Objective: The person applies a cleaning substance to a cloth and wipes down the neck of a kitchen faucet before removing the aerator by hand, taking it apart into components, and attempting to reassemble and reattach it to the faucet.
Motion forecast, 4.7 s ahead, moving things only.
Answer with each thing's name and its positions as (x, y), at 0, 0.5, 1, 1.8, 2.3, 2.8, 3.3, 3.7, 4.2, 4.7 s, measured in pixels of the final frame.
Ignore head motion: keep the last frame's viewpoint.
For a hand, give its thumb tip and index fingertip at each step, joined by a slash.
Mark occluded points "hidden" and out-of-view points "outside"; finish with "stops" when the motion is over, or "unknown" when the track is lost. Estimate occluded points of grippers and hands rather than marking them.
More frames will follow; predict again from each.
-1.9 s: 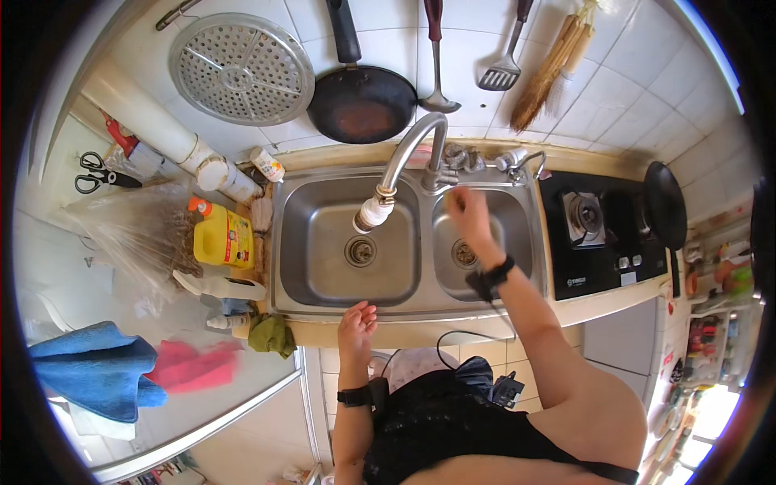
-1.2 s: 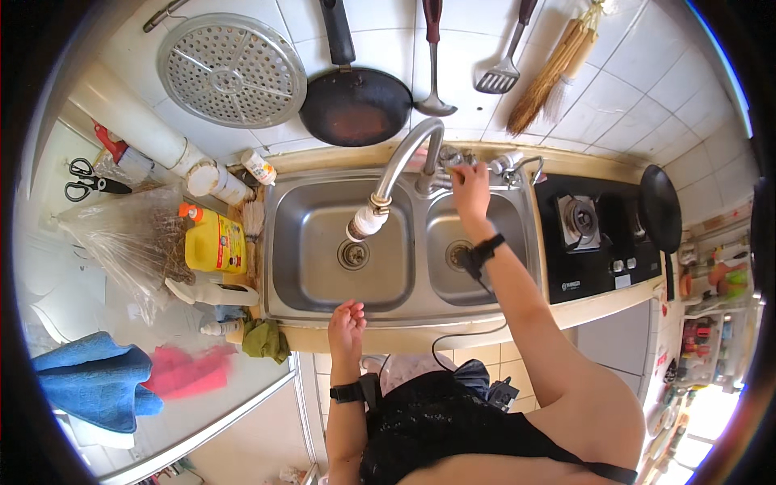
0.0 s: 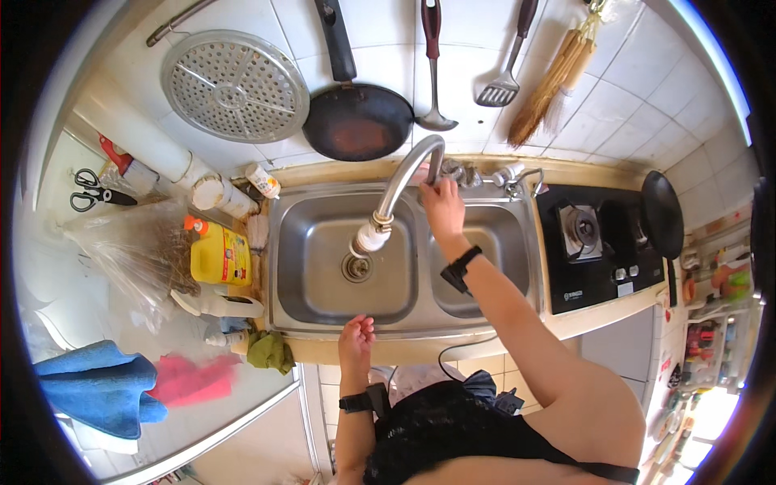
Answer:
yellow-brown sponge cloth: hidden hidden hidden (444, 289) (420, 276) (409, 293) (411, 320) (412, 314) (426, 312) (422, 312)
small spray bottle with blue label: (226, 339) (226, 339) (226, 339) (220, 335) (263, 333) (366, 319) (366, 309) (371, 328) (360, 326) (380, 334)
left hand: (356, 325)/(361, 318) (345, 331)/(351, 323) (328, 339)/(334, 332) (229, 323)/(205, 334) (250, 328)/(244, 314) (364, 309)/(342, 292) (352, 292)/(336, 275) (378, 309)/(353, 276) (350, 308)/(363, 300) (391, 331)/(382, 293)
right hand: (431, 195)/(428, 187) (426, 185)/(430, 183) (430, 196)/(428, 188) (454, 276)/(436, 273) (429, 283)/(425, 267) (417, 295)/(415, 277) (408, 314)/(402, 309) (408, 315)/(405, 297) (441, 316)/(427, 307) (435, 309)/(446, 299)

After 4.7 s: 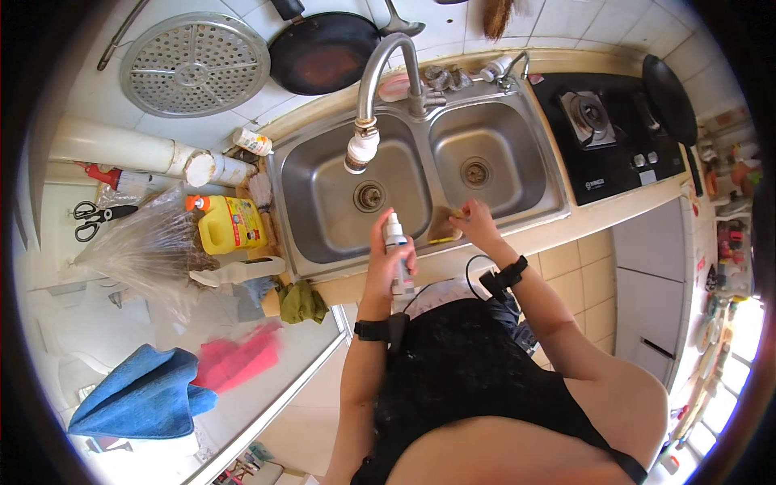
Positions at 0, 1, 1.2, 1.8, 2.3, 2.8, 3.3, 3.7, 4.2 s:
yellow-brown sponge cloth: (443, 226) (424, 199) (419, 203) (423, 201) (418, 199) (410, 213) (361, 230) (369, 239) (421, 194)
small spray bottle with blue label: (399, 252) (397, 256) (384, 258) (403, 237) (412, 237) (387, 235) (353, 262) (252, 320) (256, 306)
left hand: (410, 247)/(393, 210) (405, 245)/(392, 201) (377, 250)/(376, 204) (416, 241)/(400, 208) (422, 243)/(410, 210) (401, 239)/(379, 212) (365, 258)/(341, 238) (265, 304)/(235, 317) (260, 302)/(239, 313)
right hand: (455, 219)/(463, 207) (435, 217)/(426, 184) (433, 219)/(423, 186) (431, 220)/(423, 186) (431, 223)/(419, 187) (421, 235)/(403, 199) (380, 250)/(357, 221) (390, 250)/(371, 225) (443, 178)/(421, 170)

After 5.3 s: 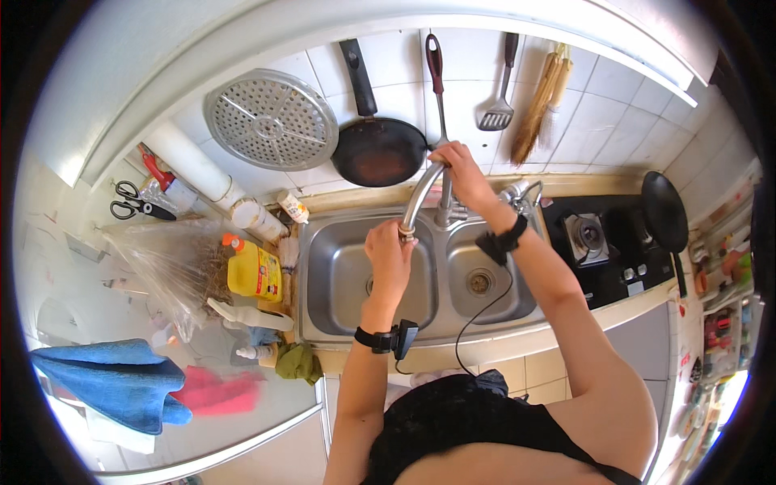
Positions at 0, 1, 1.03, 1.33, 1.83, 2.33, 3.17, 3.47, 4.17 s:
yellow-brown sponge cloth: (439, 150) hidden hidden hidden hidden (425, 163) (440, 236) (458, 232) hidden
right hand: (445, 175)/(432, 157) (442, 203)/(447, 180) (439, 197)/(444, 172) (444, 203)/(451, 181) (437, 199)/(445, 189) (429, 178)/(422, 162) (441, 244)/(438, 231) (461, 242)/(466, 227) (450, 210)/(451, 208)

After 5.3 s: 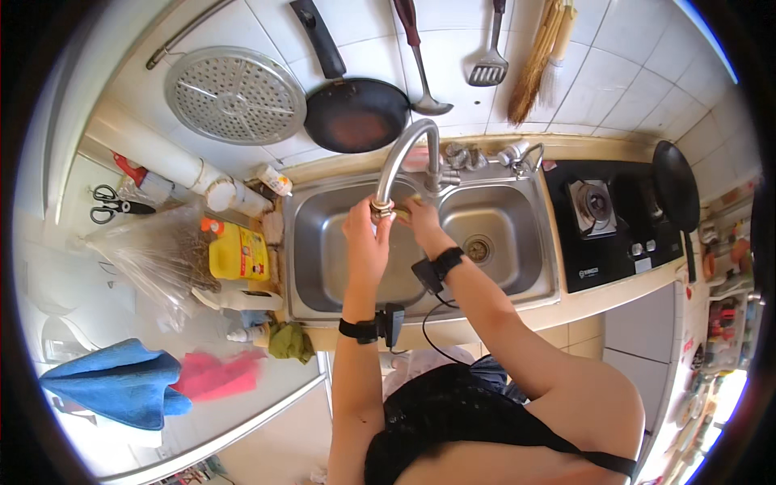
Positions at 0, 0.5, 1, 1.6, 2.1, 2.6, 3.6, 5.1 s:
yellow-brown sponge cloth: (409, 209) (424, 214) (432, 202) (454, 199) (440, 175) (427, 171) (431, 169) (439, 176)
right hand: (399, 211)/(403, 204) (428, 205)/(432, 204) (430, 209)/(436, 195) (453, 198)/(455, 197) (442, 174)/(450, 167) (424, 180)/(440, 156) (428, 178)/(422, 163) (445, 188)/(444, 179)

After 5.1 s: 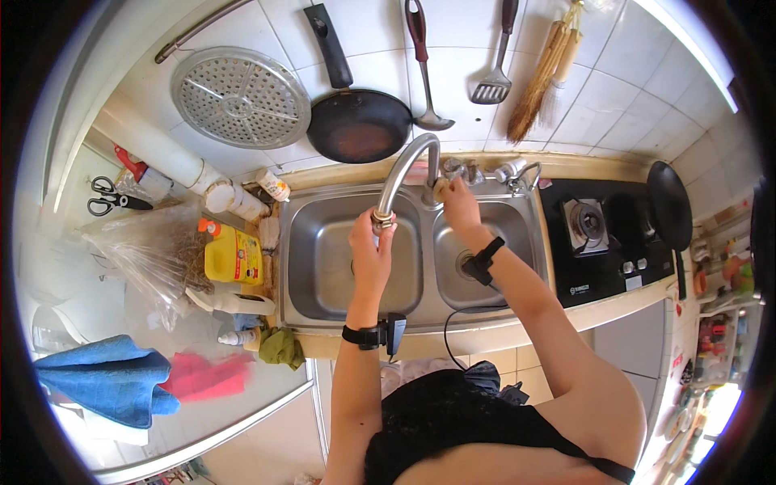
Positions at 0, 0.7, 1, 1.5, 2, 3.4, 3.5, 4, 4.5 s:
yellow-brown sponge cloth: (441, 189) (425, 212) (418, 222) (468, 186) (430, 178) (386, 213) (387, 214) (429, 148) (439, 179)
right hand: (446, 201)/(445, 193) (447, 198)/(446, 182) (425, 229)/(414, 212) (462, 195)/(468, 184) (427, 184)/(431, 165) (405, 208)/(388, 194) (404, 206)/(387, 194) (435, 155)/(420, 136) (426, 181)/(431, 169)

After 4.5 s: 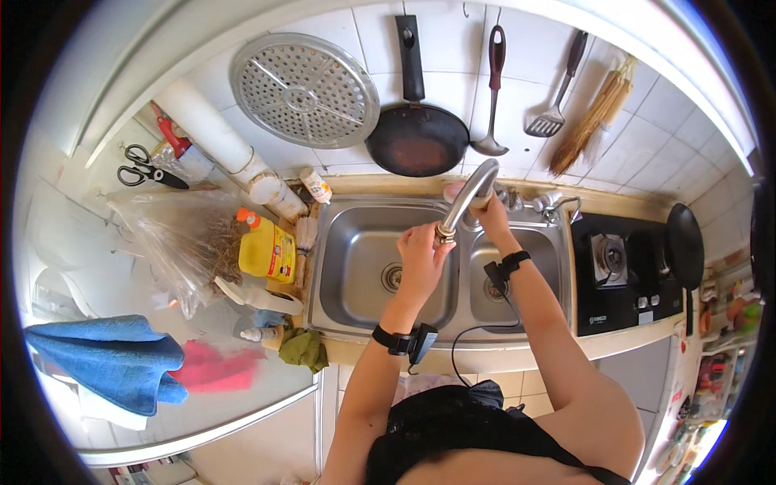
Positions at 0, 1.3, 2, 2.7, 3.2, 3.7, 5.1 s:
yellow-brown sponge cloth: (481, 200) (460, 241) (460, 219) (468, 215) (442, 289) (414, 284) (409, 270)
left hand: (449, 240)/(443, 228) (454, 238)/(446, 224) (451, 240)/(440, 221) (401, 252)/(396, 235) (412, 283)/(444, 285) (402, 292)/(408, 274) (389, 260)/(403, 248)
right hand: (469, 201)/(475, 190) (472, 246)/(451, 229) (449, 208)/(449, 202) (469, 222)/(467, 215) (456, 294)/(446, 282) (488, 201)/(492, 210) (430, 263)/(442, 222)

